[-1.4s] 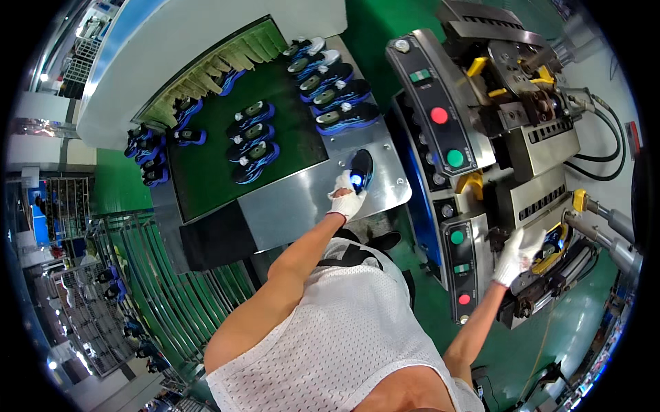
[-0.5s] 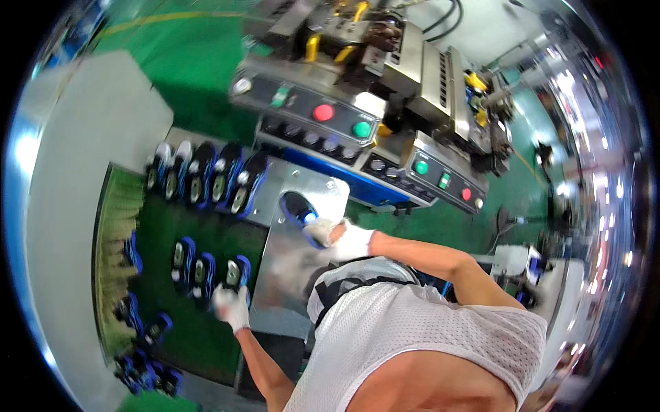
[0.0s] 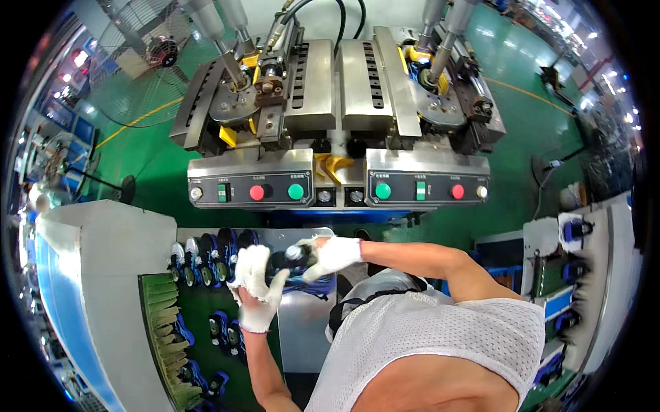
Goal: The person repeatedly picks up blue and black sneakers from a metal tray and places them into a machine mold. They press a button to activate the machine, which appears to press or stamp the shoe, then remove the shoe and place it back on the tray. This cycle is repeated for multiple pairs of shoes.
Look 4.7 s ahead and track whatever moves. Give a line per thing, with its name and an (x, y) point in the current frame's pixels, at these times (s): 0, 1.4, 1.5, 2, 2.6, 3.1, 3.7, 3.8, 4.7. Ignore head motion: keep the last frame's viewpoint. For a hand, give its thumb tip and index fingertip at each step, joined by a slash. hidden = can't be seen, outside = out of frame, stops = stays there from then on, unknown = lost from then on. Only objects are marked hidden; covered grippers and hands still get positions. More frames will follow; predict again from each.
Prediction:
black and blue sneaker: (299, 268) (349, 174) (349, 174) (363, 183) (240, 107) (270, 102) (264, 99) (247, 110) hidden
black and blue sneaker: hidden (255, 83) (255, 83) (260, 97) (207, 198) (265, 301) (281, 302) (280, 302) (274, 305)
left hand: (283, 274)/(267, 253) (244, 129)/(239, 116) (251, 118)/(245, 105) (261, 96)/(246, 85) (221, 219)/(196, 208) (284, 315)/(264, 315) (302, 306)/(289, 320) (304, 303)/(291, 315) (290, 308)/(275, 313)
right hand: (309, 281)/(296, 256) (370, 191)/(350, 184) (370, 195)/(352, 185) (378, 204)/(372, 195) (246, 100)/(247, 96) (260, 94)/(267, 87) (248, 98)/(256, 98) (236, 115)/(246, 98) (313, 282)/(324, 266)

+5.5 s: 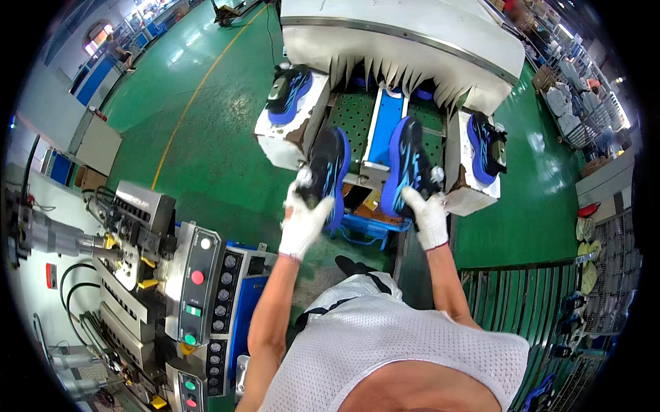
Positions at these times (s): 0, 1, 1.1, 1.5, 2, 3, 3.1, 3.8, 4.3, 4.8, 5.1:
black and blue sneaker: outside outside outside outside outside (186, 277) (195, 256) (139, 245) (140, 235) (123, 226) (123, 226)
black and blue sneaker: (115, 248) (115, 248) (115, 248) (115, 248) (115, 248) (115, 248) (130, 245) (138, 286) (263, 389) (267, 380) (267, 380)
left hand: (331, 200)/(304, 181) (294, 391)/(297, 392) outside outside outside (138, 267)/(128, 270) (139, 243)/(133, 252) (150, 302)/(139, 302) (274, 388)/(272, 398) (280, 379)/(285, 388) (338, 409)/outside
right hand: (401, 193)/(414, 184) (286, 277)/(272, 268) (282, 299)/(268, 291) (279, 321)/(267, 315) (277, 382)/(266, 378) (209, 279)/(207, 272) (221, 262)/(218, 255) (147, 242)/(151, 235) (142, 242)/(145, 228) (212, 309)/(189, 305) (226, 309)/(199, 310)

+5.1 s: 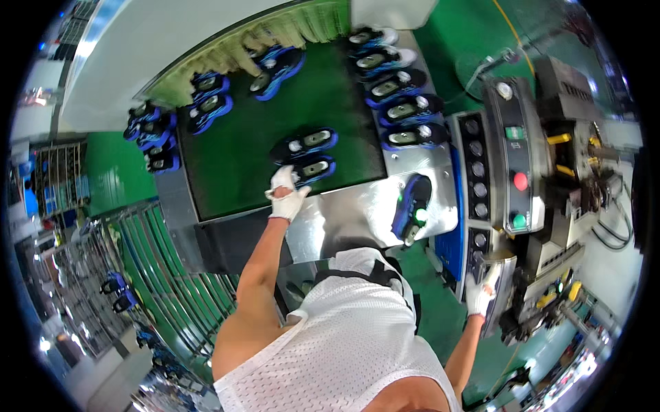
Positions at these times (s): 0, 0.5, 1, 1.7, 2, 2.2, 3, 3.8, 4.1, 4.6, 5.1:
black and blue sneaker: hidden hidden hidden (602, 188) (602, 188) (602, 188) (574, 151) (494, 161) (400, 180) (392, 175) (393, 172)
black and blue sneaker: (307, 171) (368, 199) (486, 253) (538, 281) (528, 273) (531, 276) (523, 276) (575, 147) (552, 149) stops
left hand: (307, 184)/(293, 165) (350, 205)/(355, 184) (502, 225)/(529, 212) (512, 214)/(529, 195) (510, 211)/(526, 190) (522, 204)/(539, 188) (558, 148)/(570, 134) (441, 158)/(446, 125) (367, 195)/(361, 170) (370, 199)/(361, 184) (371, 197)/(365, 181)
right hand: (469, 278)/(495, 264) (391, 235)/(406, 202) (480, 282)/(473, 263) (524, 303)/(527, 275) (513, 291)/(517, 272) (515, 296)/(519, 276) (512, 296)/(514, 286) (575, 146)/(575, 146) (553, 141)/(554, 146) (571, 144)/(569, 144) (573, 141)/(575, 145)

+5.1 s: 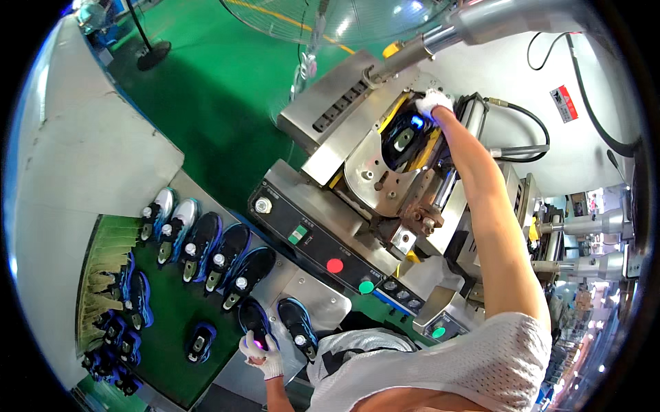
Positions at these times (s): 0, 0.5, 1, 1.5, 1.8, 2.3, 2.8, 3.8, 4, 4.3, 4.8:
black and blue sneaker: (255, 325) (255, 328) (253, 331) (264, 332) (262, 332) (384, 378) outside hidden hidden hidden hidden
black and blue sneaker: (298, 328) (298, 328) (298, 328) (298, 328) (300, 316) (387, 379) outside hidden hidden hidden hidden
black and blue sneaker: (406, 136) (408, 131) (404, 165) (404, 165) (404, 165) hidden hidden hidden hidden hidden hidden
black and blue sneaker: (200, 342) (200, 342) (200, 342) (200, 342) (200, 342) (200, 342) (200, 342) (200, 342) (200, 342) (214, 341) (287, 369)
left hand: (265, 338)/(249, 333) (270, 335)/(246, 330) (272, 334)/(247, 329) (288, 335)/(266, 325) (281, 336)/(260, 324) (356, 373)/(351, 345) outside (261, 344)/(255, 339) (210, 359)/(200, 355) (212, 339)/(198, 337) (307, 371)/(307, 369)
right hand: (422, 102)/(427, 102) (406, 121)/(413, 120) (387, 133)/(404, 115) (339, 312)/(355, 280) (301, 329)/(318, 317) (374, 387)/(372, 379) outside (396, 371)/(402, 359) (380, 366)/(385, 353) (367, 366)/(373, 351) (310, 371)/(304, 356)

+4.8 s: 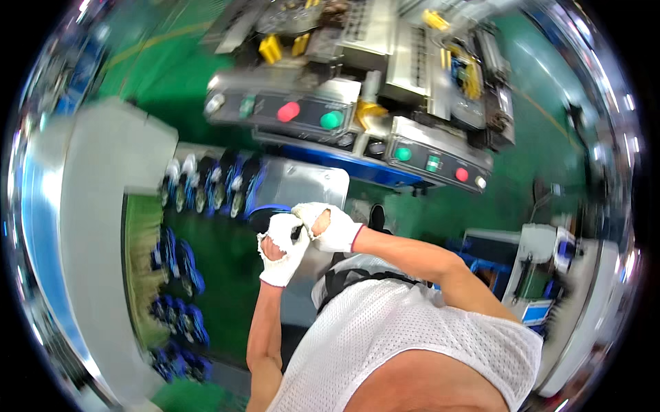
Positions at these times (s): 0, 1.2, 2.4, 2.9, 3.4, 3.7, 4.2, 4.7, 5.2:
black and blue sneaker: (459, 70) (455, 81) (298, 212) stops
black and blue sneaker: (274, 220) (499, 110) (476, 60) stops
black and blue sneaker: (189, 268) (189, 268) (189, 268) (203, 266) (281, 244) (324, 183) (419, 107) (393, 120) (400, 106)
left hand: (305, 230)/(300, 223) (449, 80)/(433, 60) (277, 236)/(261, 230) (209, 265)/(196, 266) (274, 254)/(263, 239) (296, 181)/(280, 156) (343, 163)/(330, 147) (322, 175)/(309, 164) (309, 141)/(299, 126)
right hand: (311, 232)/(297, 216) (499, 122)/(497, 117) (398, 159)/(395, 127) (393, 218)/(390, 201) (313, 228)/(310, 233) (335, 183)/(324, 179) (450, 130)/(404, 115) (414, 144)/(391, 128) (413, 131)/(394, 121)

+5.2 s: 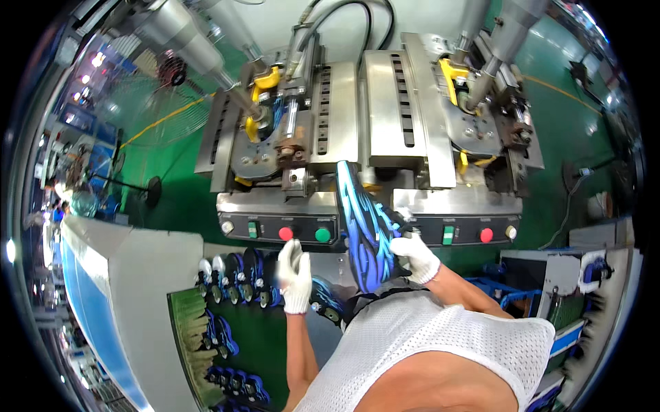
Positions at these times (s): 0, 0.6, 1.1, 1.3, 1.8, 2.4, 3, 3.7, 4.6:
black and blue sneaker: (326, 300) (326, 300) (326, 300) (326, 300) (326, 300) (326, 300) (318, 297) (442, 318) (570, 348)
black and blue sneaker: (269, 111) (269, 111) (262, 111) (233, 162) (283, 316) (309, 315) (314, 308) (403, 291) (582, 295)
black and blue sneaker: (367, 227) (376, 216) (364, 201) (303, 169) (304, 108) (252, 157) (252, 157) hidden hidden
left hand: (304, 255)/(292, 241) (277, 133)/(271, 116) (261, 111)/(246, 97) (236, 178)/(209, 161) (290, 329)/(270, 325) (323, 318)/(310, 321) (327, 319)/(313, 322) (397, 314)/(383, 288) (573, 312)/(581, 295)
right hand: (388, 244)/(373, 229) (393, 256)/(389, 245) (386, 230)/(384, 218) (331, 185)/(330, 179) (288, 109)/(293, 108) (273, 191)/(268, 156) (334, 299)/(334, 277) (430, 320)/(437, 312) (570, 345)/(569, 355)

